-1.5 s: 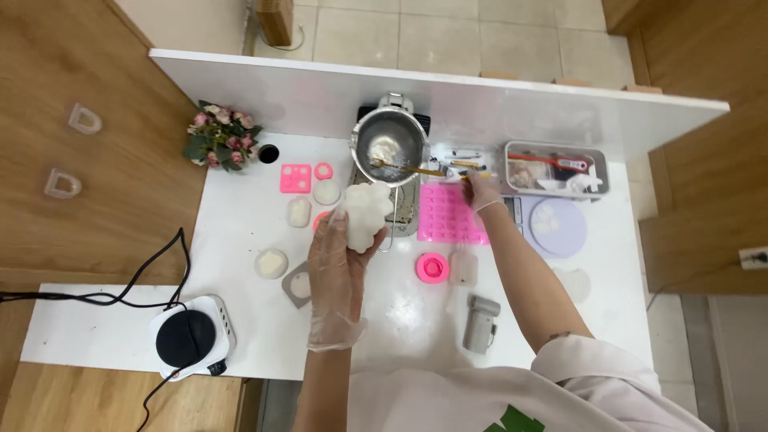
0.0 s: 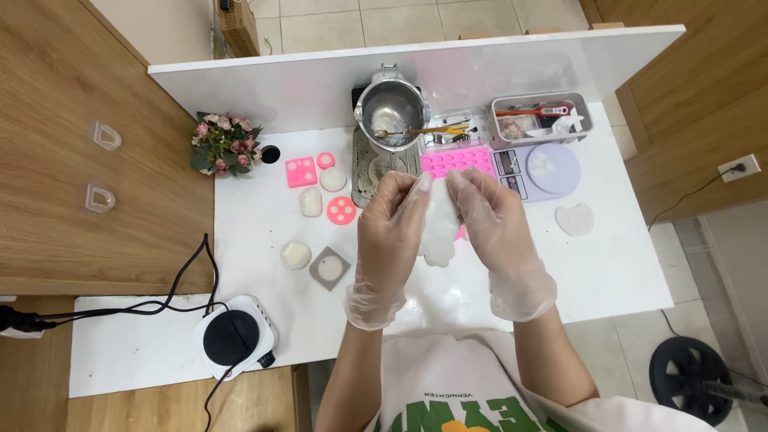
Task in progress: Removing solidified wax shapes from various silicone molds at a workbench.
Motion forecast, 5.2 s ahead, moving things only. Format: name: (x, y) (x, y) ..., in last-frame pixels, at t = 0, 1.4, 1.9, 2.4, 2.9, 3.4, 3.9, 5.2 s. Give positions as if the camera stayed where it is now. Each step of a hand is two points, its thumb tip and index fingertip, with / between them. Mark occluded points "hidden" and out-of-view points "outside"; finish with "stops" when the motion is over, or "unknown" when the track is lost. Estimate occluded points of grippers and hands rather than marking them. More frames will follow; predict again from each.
white scalloped silicone mold: (439, 221) (496, 226) (491, 195) (489, 198) (490, 201) stops
left hand: (425, 188)/(430, 193) (480, 185)/(484, 213) (505, 199)/(489, 190) (503, 196)/(490, 188) (479, 189)/(477, 199) (493, 187)/(480, 189) (506, 183)/(479, 182) (505, 194)/(486, 175)
right hand: (452, 180)/(448, 208) (506, 176)/(500, 201) (525, 152)/(518, 184) (518, 158)/(512, 178) (529, 157)/(510, 180) (524, 160)/(509, 188) (525, 181)/(509, 204) (521, 185)/(507, 195)

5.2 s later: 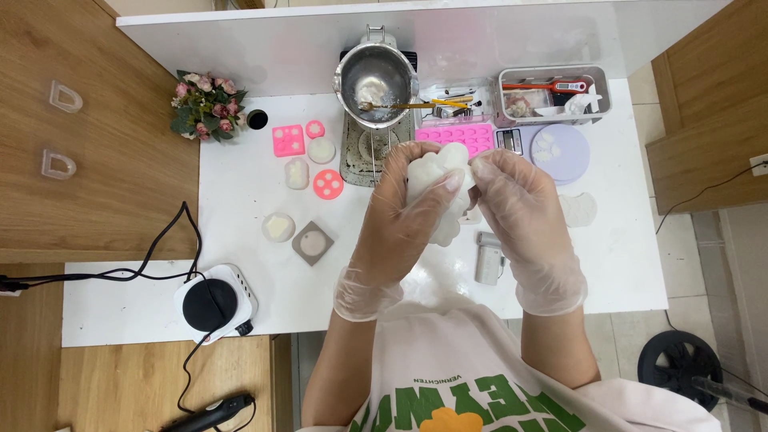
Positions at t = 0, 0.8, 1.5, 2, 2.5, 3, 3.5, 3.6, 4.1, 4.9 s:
white scalloped silicone mold: (440, 192) (450, 205) (454, 197) (448, 195) (442, 195) (444, 206) (445, 210) (446, 210) (416, 165) (432, 140)
left hand: (452, 180)/(439, 157) (449, 181)/(450, 171) (457, 163)/(454, 165) (451, 161)/(449, 162) (445, 165)/(447, 160) (458, 175)/(457, 166) (460, 183)/(459, 174) (458, 180)/(458, 169) (428, 174)/(395, 149) (448, 171)/(433, 101)
right hand: (480, 171)/(466, 180) (489, 170)/(473, 190) (484, 161)/(469, 173) (477, 160)/(466, 168) (479, 149)/(462, 171) (467, 166)/(469, 199) (473, 179)/(482, 207) (468, 175)/(479, 205) (463, 158)/(455, 172) (471, 157)/(460, 160)

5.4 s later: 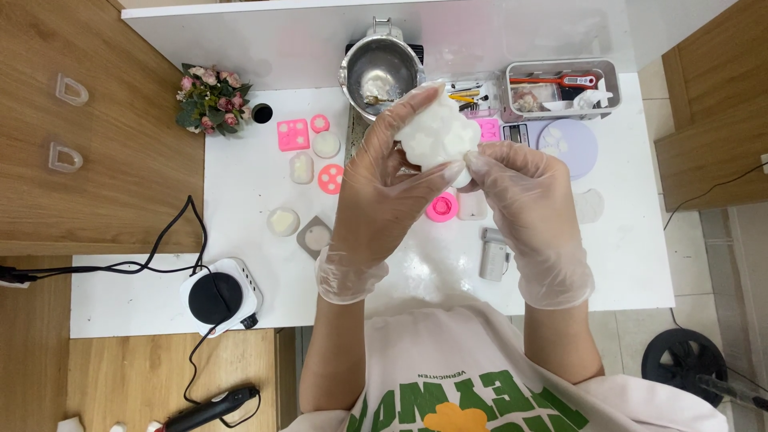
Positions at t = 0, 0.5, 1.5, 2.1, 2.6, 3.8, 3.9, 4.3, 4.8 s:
white scalloped silicone mold: (437, 137) (437, 139) (449, 133) (449, 134) (449, 135) (451, 144) (443, 144) stops
left hand: (452, 181)/(433, 93) (452, 182)/(431, 90) (460, 200)/(437, 95) (453, 200)/(433, 94) (450, 198)/(431, 93) (460, 171)/(418, 84) (457, 168)/(413, 80) (454, 168)/(407, 77) (451, 174)/(407, 89)
right hand: (473, 164)/(466, 159) (476, 167)/(468, 160) (487, 171)/(486, 154) (484, 176)/(484, 157) (481, 175)/(483, 156) (503, 149)/(488, 147) (490, 156)/(475, 155) (487, 159)/(471, 159) (491, 151)/(469, 150)

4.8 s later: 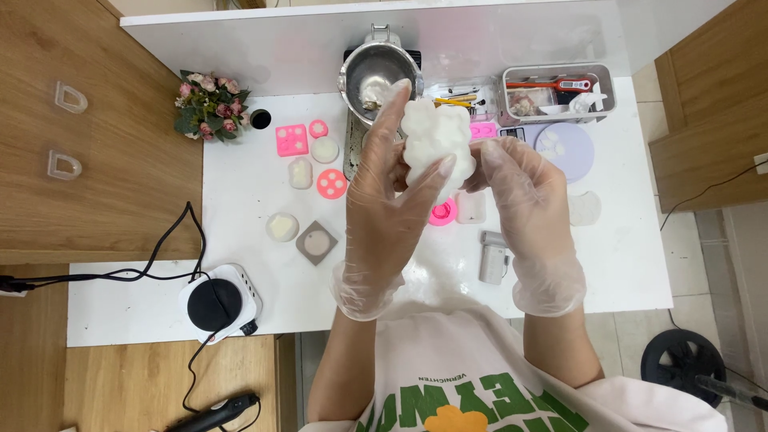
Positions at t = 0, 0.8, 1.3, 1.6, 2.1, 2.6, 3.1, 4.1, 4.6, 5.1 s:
white scalloped silicone mold: (437, 146) (450, 146) (449, 152) (451, 160) (455, 168) (456, 171) (455, 171) (451, 168) (444, 152) (461, 178)
left hand: (448, 176)/(405, 93) (455, 175)/(426, 96) (453, 179)/(424, 96) (463, 165)/(447, 106) (467, 164)/(448, 116) (467, 166)/(452, 118) (461, 146)/(438, 113) (454, 144)/(434, 113) (462, 165)/(425, 139) (461, 178)/(448, 163)
right hand: (488, 153)/(466, 152) (483, 160)/(472, 155) (495, 152)/(478, 160) (494, 146)/(475, 157) (504, 140)/(472, 151) (498, 146)/(481, 165) (501, 141)/(473, 176) (492, 147)/(475, 177) (485, 151)/(466, 160) (530, 136)/(496, 147)

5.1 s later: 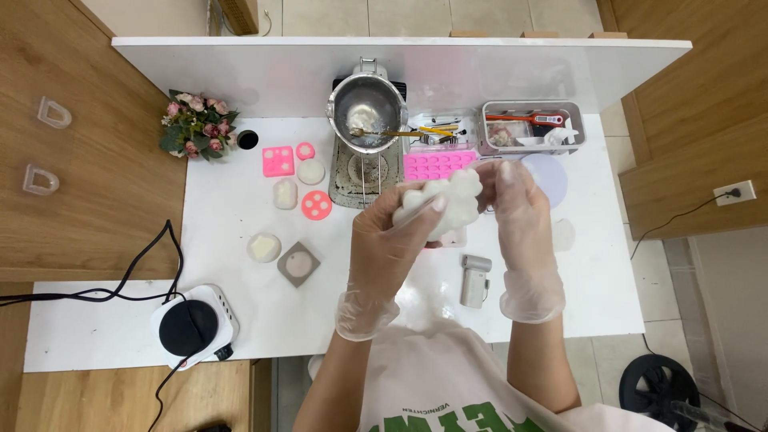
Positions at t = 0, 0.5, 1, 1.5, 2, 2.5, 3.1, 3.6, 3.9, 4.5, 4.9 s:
white scalloped silicone mold: (440, 204) (443, 201) (445, 197) (444, 201) (459, 221) (458, 224) (456, 225) (449, 230) (449, 227) (448, 216) (448, 218)
left hand: (440, 204)/(428, 189) (425, 189)/(415, 176) (436, 198)/(444, 203) (432, 196)/(442, 221) (444, 203)/(440, 237) (463, 209)/(450, 231) (455, 207)/(445, 230) (464, 231)/(445, 219) (465, 232)/(441, 212) (434, 204)/(433, 206) (434, 203)/(434, 208)
right hand: (503, 166)/(472, 175) (492, 171)/(472, 189) (487, 180)/(466, 199) (479, 183)/(464, 204) (485, 177)/(474, 209) (493, 185)/(479, 219) (486, 187)/(471, 213) (482, 189)/(470, 207) (490, 179)/(474, 204) (481, 187)/(467, 205) (479, 187)/(465, 205)

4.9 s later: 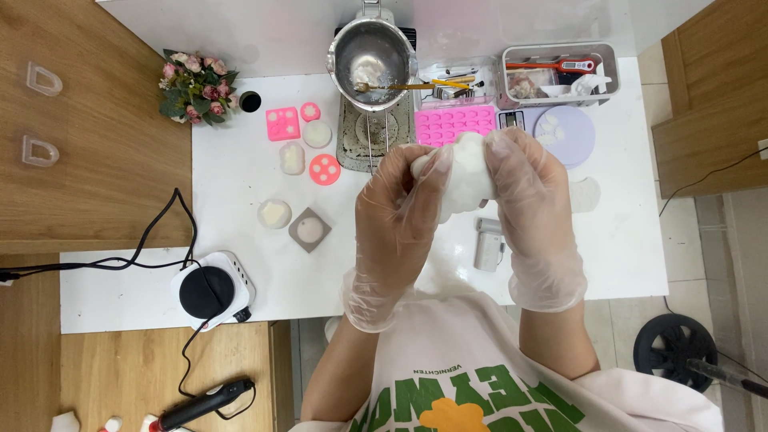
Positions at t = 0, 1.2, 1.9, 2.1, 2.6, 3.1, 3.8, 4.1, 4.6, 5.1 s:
white scalloped silicone mold: (460, 175) (463, 156) (462, 156) (462, 155) (468, 139) (468, 140) (469, 143) (469, 144) (468, 143) (462, 143)
left hand: (444, 158)/(444, 165) (471, 167)/(448, 154) (469, 170)/(448, 160) (465, 170)/(447, 159) (436, 149)/(440, 162) (442, 150)/(437, 173) (452, 153)/(437, 178) (441, 153)/(436, 178) (442, 152)/(434, 178) (431, 149)/(438, 172)
right hand: (495, 141)/(479, 161) (491, 140)/(484, 147) (494, 139)/(483, 152) (493, 137)/(485, 154) (463, 161)/(466, 166) (460, 174)/(468, 170) (459, 176)/(464, 167) (463, 177)/(466, 166) (461, 177)/(465, 168) (461, 167)/(465, 163)

